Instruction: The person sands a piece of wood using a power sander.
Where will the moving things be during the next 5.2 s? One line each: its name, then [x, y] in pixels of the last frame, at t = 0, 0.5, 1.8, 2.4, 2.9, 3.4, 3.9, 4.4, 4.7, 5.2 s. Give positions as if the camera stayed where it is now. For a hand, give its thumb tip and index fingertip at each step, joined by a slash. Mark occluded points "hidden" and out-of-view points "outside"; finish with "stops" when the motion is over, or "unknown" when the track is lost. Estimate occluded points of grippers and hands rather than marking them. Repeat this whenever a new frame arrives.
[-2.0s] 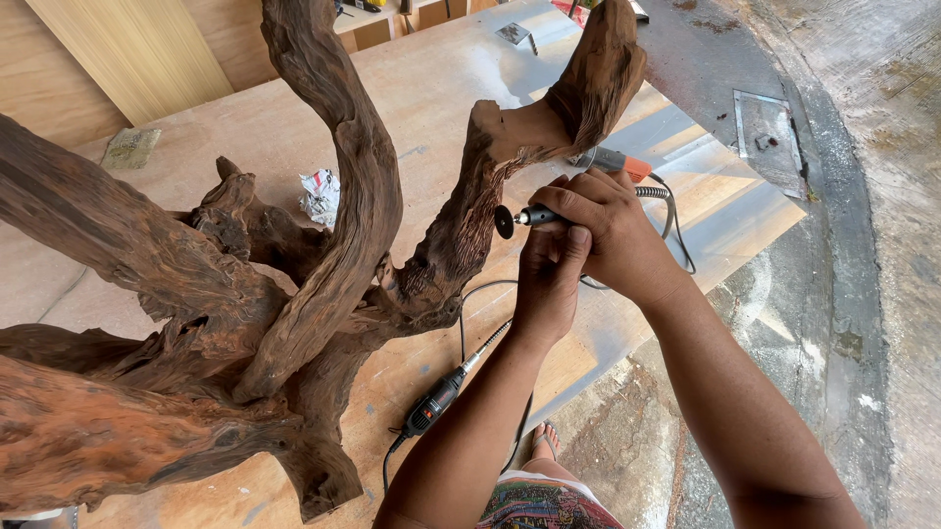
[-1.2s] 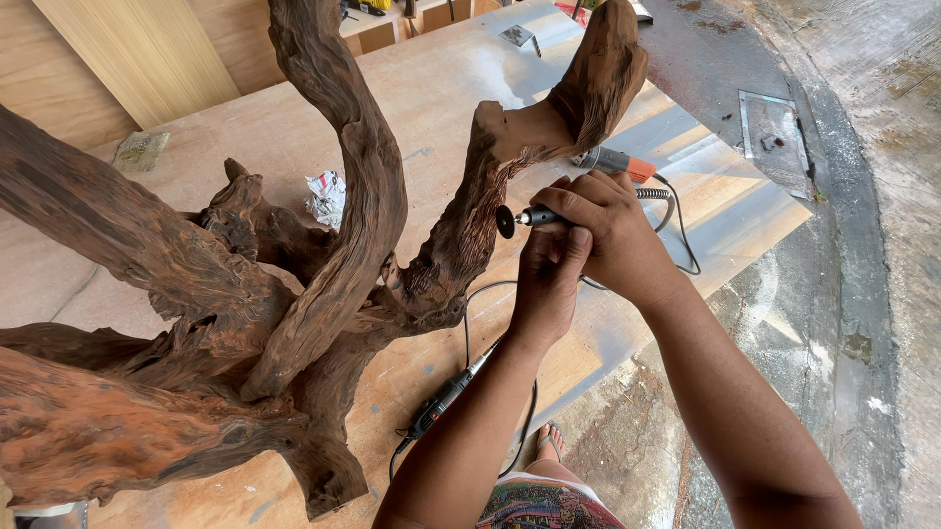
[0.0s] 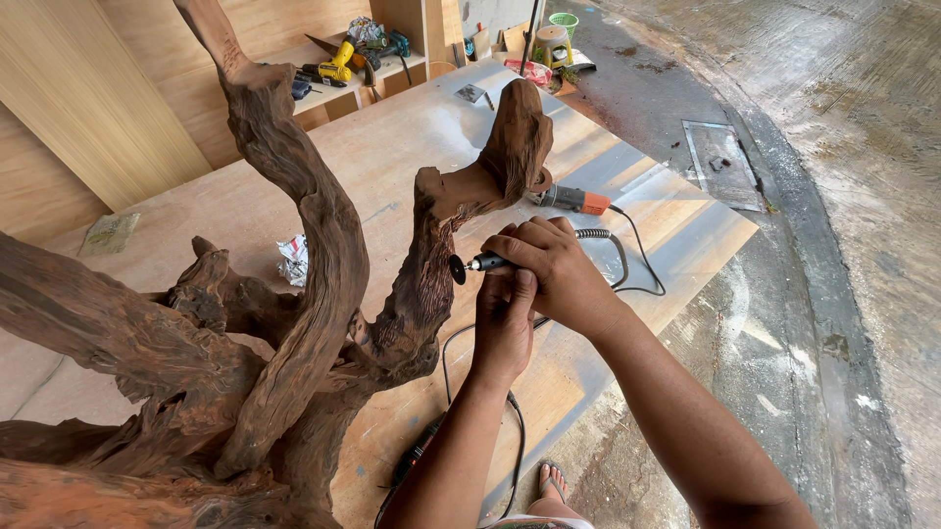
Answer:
rotary tool with sanding disc and flexible shaft: [493, 262] [494, 272] [545, 296] [551, 277] [553, 274] [503, 298] [480, 307] [467, 307] stops
left hand: [525, 262]/[521, 236] [528, 275]/[527, 256] [438, 265]/[418, 225] [445, 267]/[406, 231] [423, 322]/[388, 282] [444, 386]/[410, 362] [513, 315]/[507, 303] [494, 305]/[490, 291] stops
right hand: [486, 268]/[481, 246] [488, 281]/[480, 259] [537, 302]/[534, 278] [548, 282]/[543, 264] [549, 279]/[541, 263] [504, 306]/[492, 294] [486, 319]/[470, 306] [477, 315]/[459, 306] stops

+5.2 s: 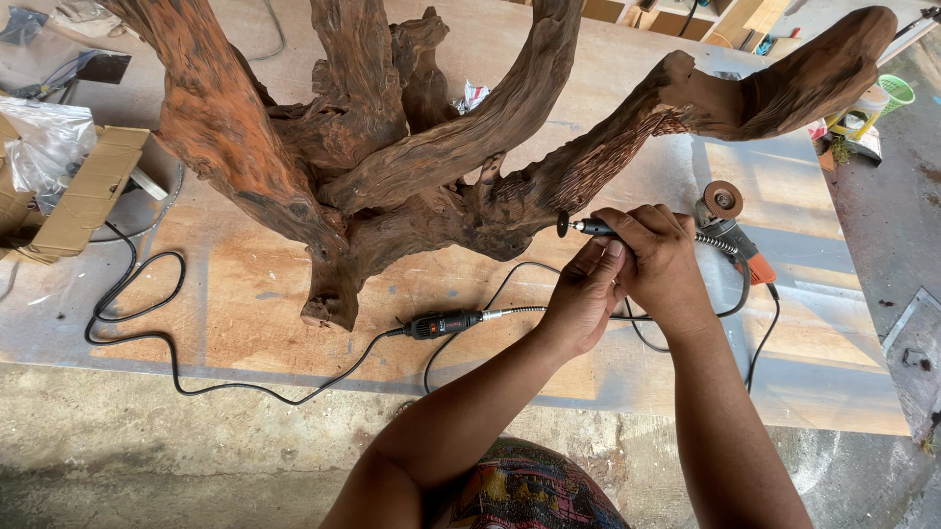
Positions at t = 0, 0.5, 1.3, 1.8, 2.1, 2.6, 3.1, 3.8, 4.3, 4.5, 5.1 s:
rotary tool with sanding disc and flexible shaft: [595, 228] [593, 229] [591, 238] [586, 236] [585, 237] [580, 233] [590, 232] [707, 269] [706, 278] [711, 278] [729, 227]
left hand: [620, 241]/[628, 230] [617, 244]/[625, 234] [608, 256]/[615, 254] [603, 258]/[612, 251] [603, 257]/[613, 253] [599, 252]/[608, 245] [603, 253]/[613, 246] [578, 202]/[561, 159] [637, 150]/[626, 94] [622, 143]/[627, 96] [652, 145]/[636, 99]
right hand: [603, 235]/[597, 216] [604, 236]/[594, 217] [590, 246]/[586, 227] [592, 245]/[583, 224] [591, 245]/[583, 225] [591, 243]/[580, 223] [597, 242]/[586, 219] [692, 270]/[703, 250] [694, 279]/[698, 256] [699, 280]/[702, 256] [718, 230]/[721, 209]

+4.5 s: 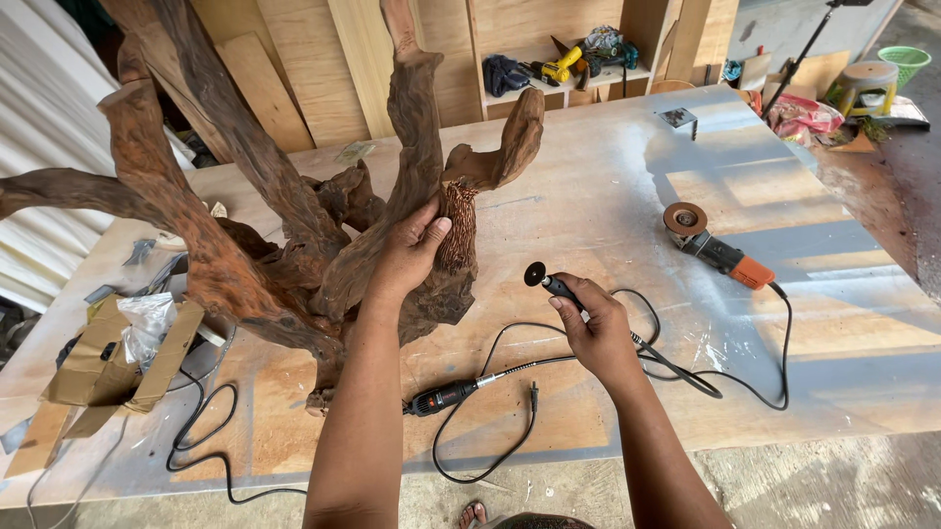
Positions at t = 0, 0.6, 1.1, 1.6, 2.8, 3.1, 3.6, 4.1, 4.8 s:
rotary tool with sanding disc and flexible shaft: [563, 291] [561, 248] [526, 220] [507, 214] [504, 213] [503, 214] [503, 223] [528, 211] [505, 206]
left hand: [449, 215]/[449, 184] [459, 211]/[449, 184] [414, 238]/[417, 213] [547, 226]/[538, 213] [538, 227]/[532, 212] [537, 227]/[531, 214] [535, 234]/[531, 221] [493, 271]/[485, 260] [445, 235]/[431, 205]
right hand: [555, 295]/[548, 276] [555, 253]/[549, 237] [524, 228]/[514, 211] [511, 220]/[498, 203] [504, 219]/[490, 205] [503, 220]/[490, 206] [504, 227]/[490, 215] [525, 220]/[514, 208] [507, 214]/[489, 196]

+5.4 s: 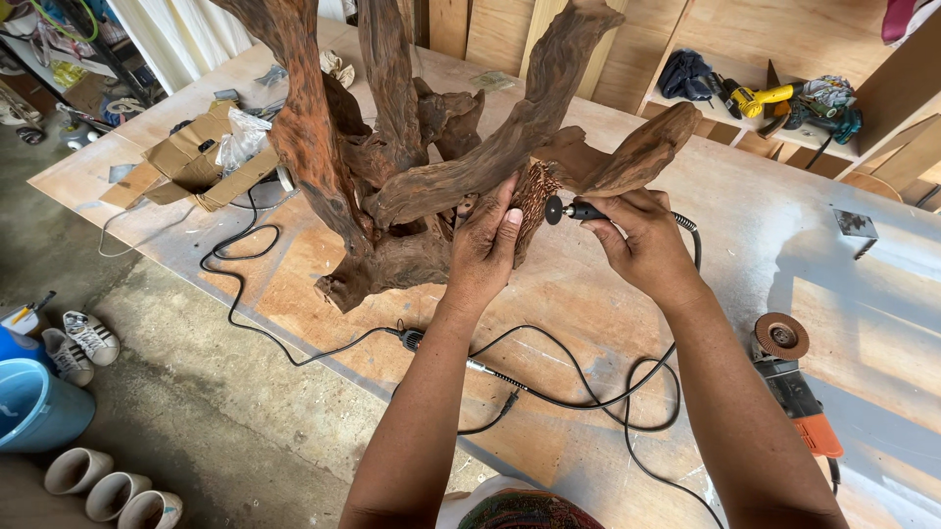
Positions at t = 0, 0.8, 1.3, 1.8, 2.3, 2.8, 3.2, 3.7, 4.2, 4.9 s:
rotary tool with sanding disc and flexible shaft: [590, 212] [589, 210] [591, 208] [591, 209] [591, 223] [646, 269] [666, 285] [625, 229] [589, 201] [589, 197]
large branching driftwood: [415, 173] [414, 176] [411, 179] [410, 177] [409, 179] [425, 175] [445, 178] [443, 183] [428, 180] [428, 180]
left hand: [515, 207]/[517, 170] [511, 210]/[516, 174] [513, 210]/[517, 176] [512, 209]/[516, 173] [505, 203]/[511, 170] [556, 196]/[527, 150] [549, 203]/[529, 156] [515, 263]/[492, 217] [516, 248]/[503, 203] [514, 249]/[505, 203]
right hand: [586, 222]/[578, 195] [590, 219]/[583, 198] [592, 217]/[585, 192] [590, 219]/[584, 196] [585, 231]/[577, 214] [636, 275]/[631, 258] [654, 285]/[656, 266] [623, 237]/[617, 217] [588, 210]/[582, 191] [588, 201]/[583, 190]

